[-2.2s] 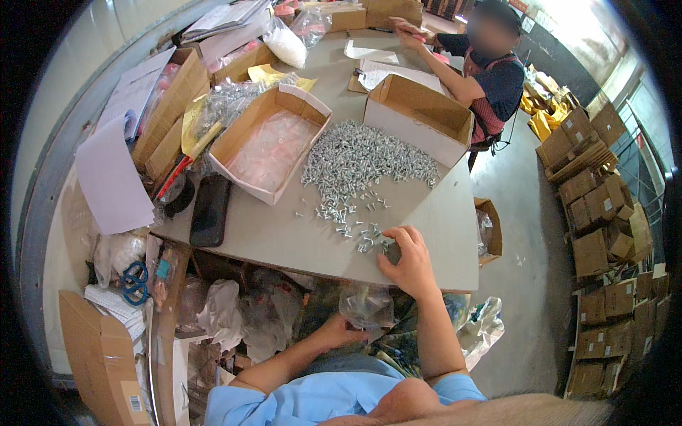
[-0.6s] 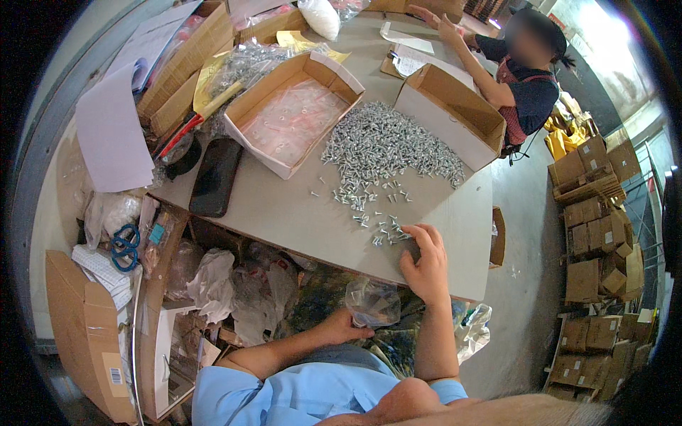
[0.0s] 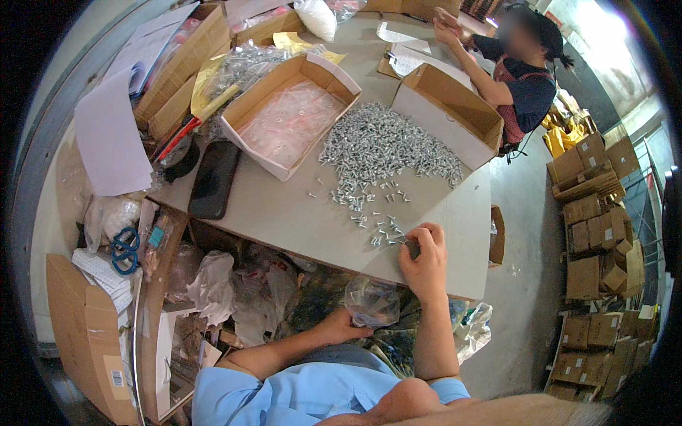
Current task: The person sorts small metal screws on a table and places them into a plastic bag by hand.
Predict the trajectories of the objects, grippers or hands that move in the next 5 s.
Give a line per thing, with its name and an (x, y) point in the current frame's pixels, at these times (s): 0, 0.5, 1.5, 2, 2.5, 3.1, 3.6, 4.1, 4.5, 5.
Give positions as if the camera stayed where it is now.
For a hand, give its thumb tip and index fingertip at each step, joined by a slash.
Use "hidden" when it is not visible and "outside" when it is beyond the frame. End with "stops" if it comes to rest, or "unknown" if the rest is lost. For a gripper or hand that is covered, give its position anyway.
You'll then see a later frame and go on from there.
small clear plastic bag: (359, 325) (355, 324) (347, 319) (349, 319) (348, 318) (348, 319) (348, 317) (346, 316) (342, 318) (345, 310)
single small metal screw: (405, 239) (416, 256) (460, 305) (470, 312) (481, 318) (475, 319) (479, 309) (464, 291) (450, 288) (445, 280)
left hand: (372, 335)/(375, 316) (369, 335)/(370, 311) (358, 330)/(353, 317) (361, 329)/(354, 319) (359, 329)/(354, 318) (359, 330)/(357, 308) (357, 328)/(356, 307) (356, 328)/(356, 304) (354, 327)/(354, 306) (360, 321)/(359, 295)
right hand: (409, 246)/(413, 238) (416, 262)/(422, 260) (444, 304)/(467, 297) (453, 317)/(466, 307) (478, 322)/(475, 311) (468, 321)/(470, 301) (472, 312)/(475, 287) (456, 295)/(457, 269) (444, 286)/(446, 263) (438, 279)/(442, 258)

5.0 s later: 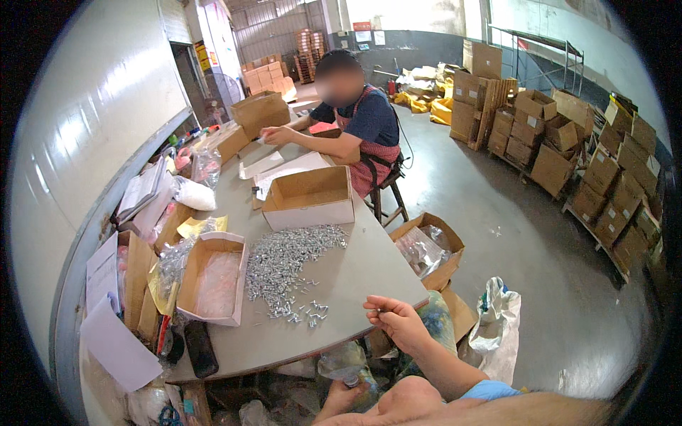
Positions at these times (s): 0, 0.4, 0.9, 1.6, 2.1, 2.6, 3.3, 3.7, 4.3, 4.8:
small clear plastic bag: (353, 382) hidden hidden (359, 384) (360, 386) (367, 386) (371, 378) (368, 379) (371, 376) (374, 377)
single small metal screw: (378, 311) hidden hidden (355, 292) (355, 292) hidden hidden hidden hidden hidden
left hand: (369, 382)/(356, 366) (370, 377)/(359, 361) (373, 366)/(363, 356) (371, 385)/(362, 372) (375, 384)/(365, 376) (379, 387)/(371, 377) (383, 377)/(377, 364) (380, 376)/(372, 362) (383, 376)/(375, 364) (384, 376)/(377, 365)
right hand: (378, 314)/(368, 299) (376, 307)/(372, 298) (363, 286)/(366, 282) (375, 266)/(398, 230) (375, 273)/(371, 262) (363, 294)/(357, 290) (334, 306)/(328, 298) (347, 315)/(345, 307) (328, 313)/(323, 305) (316, 323)/(316, 315)

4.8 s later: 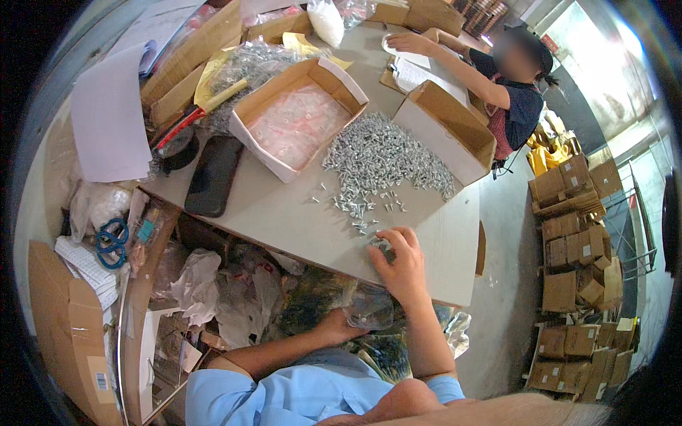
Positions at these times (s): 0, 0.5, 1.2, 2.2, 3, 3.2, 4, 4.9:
small clear plastic bag: (356, 324) (357, 325) (358, 324) (347, 324) (329, 324) (346, 315) hidden hidden
small bunch of metal screws: (379, 242) (384, 248) (383, 265) (380, 282) hidden hidden hidden hidden
left hand: (366, 331)/(366, 314) (367, 332)/(369, 317) (367, 333)/(369, 319) (368, 325)/(364, 313) (337, 340)/(343, 312) (342, 318)/(342, 310) (286, 122)/(281, 128) (310, 98)/(308, 98)
right hand: (376, 248)/(382, 240) (375, 252)/(378, 238) (376, 266)/(377, 256) (382, 284)/(384, 280) (347, 343)/(348, 334) (356, 324)/(362, 320) (399, 274)/(405, 271) (407, 266)/(411, 264)

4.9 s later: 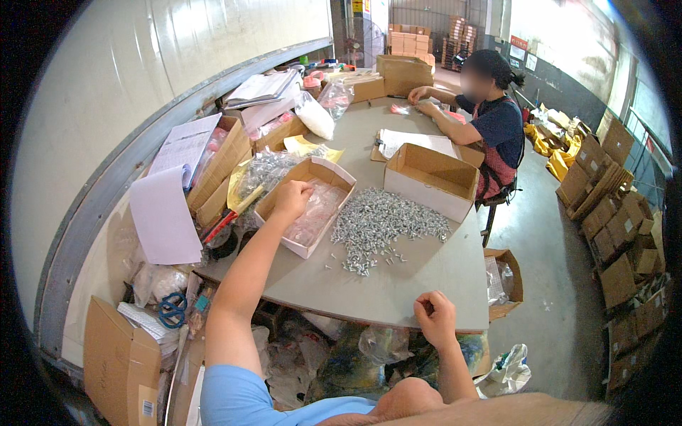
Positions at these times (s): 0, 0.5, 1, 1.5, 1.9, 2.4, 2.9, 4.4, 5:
small clear plastic bag: (310, 194) (323, 300) (378, 376) (380, 367) (381, 369) (383, 369) stops
small bunch of metal screws: hidden hidden (388, 262) (387, 279) (390, 294) (387, 295) (390, 301) hidden hidden
left hand: (312, 190)/(311, 190) (329, 295)/(333, 292) (376, 379)/(376, 374) (387, 377)/(389, 362) (395, 375)/(397, 361) stops
right hand: (417, 305)/(421, 303) (402, 256)/(414, 235) (374, 300)/(386, 265) (379, 309)/(393, 275) (401, 319)/(410, 280) (395, 314)/(398, 297) (386, 315)/(390, 310) (378, 287)/(382, 280) (398, 277)/(390, 264)

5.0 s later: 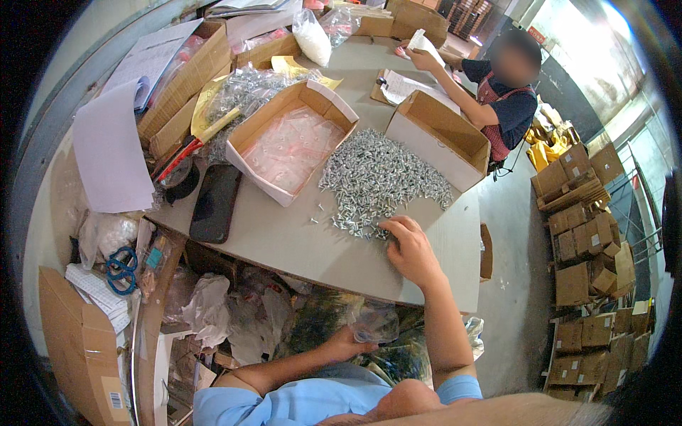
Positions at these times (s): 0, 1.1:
right hand: (393, 243)/(386, 226) (383, 262)/(384, 254)

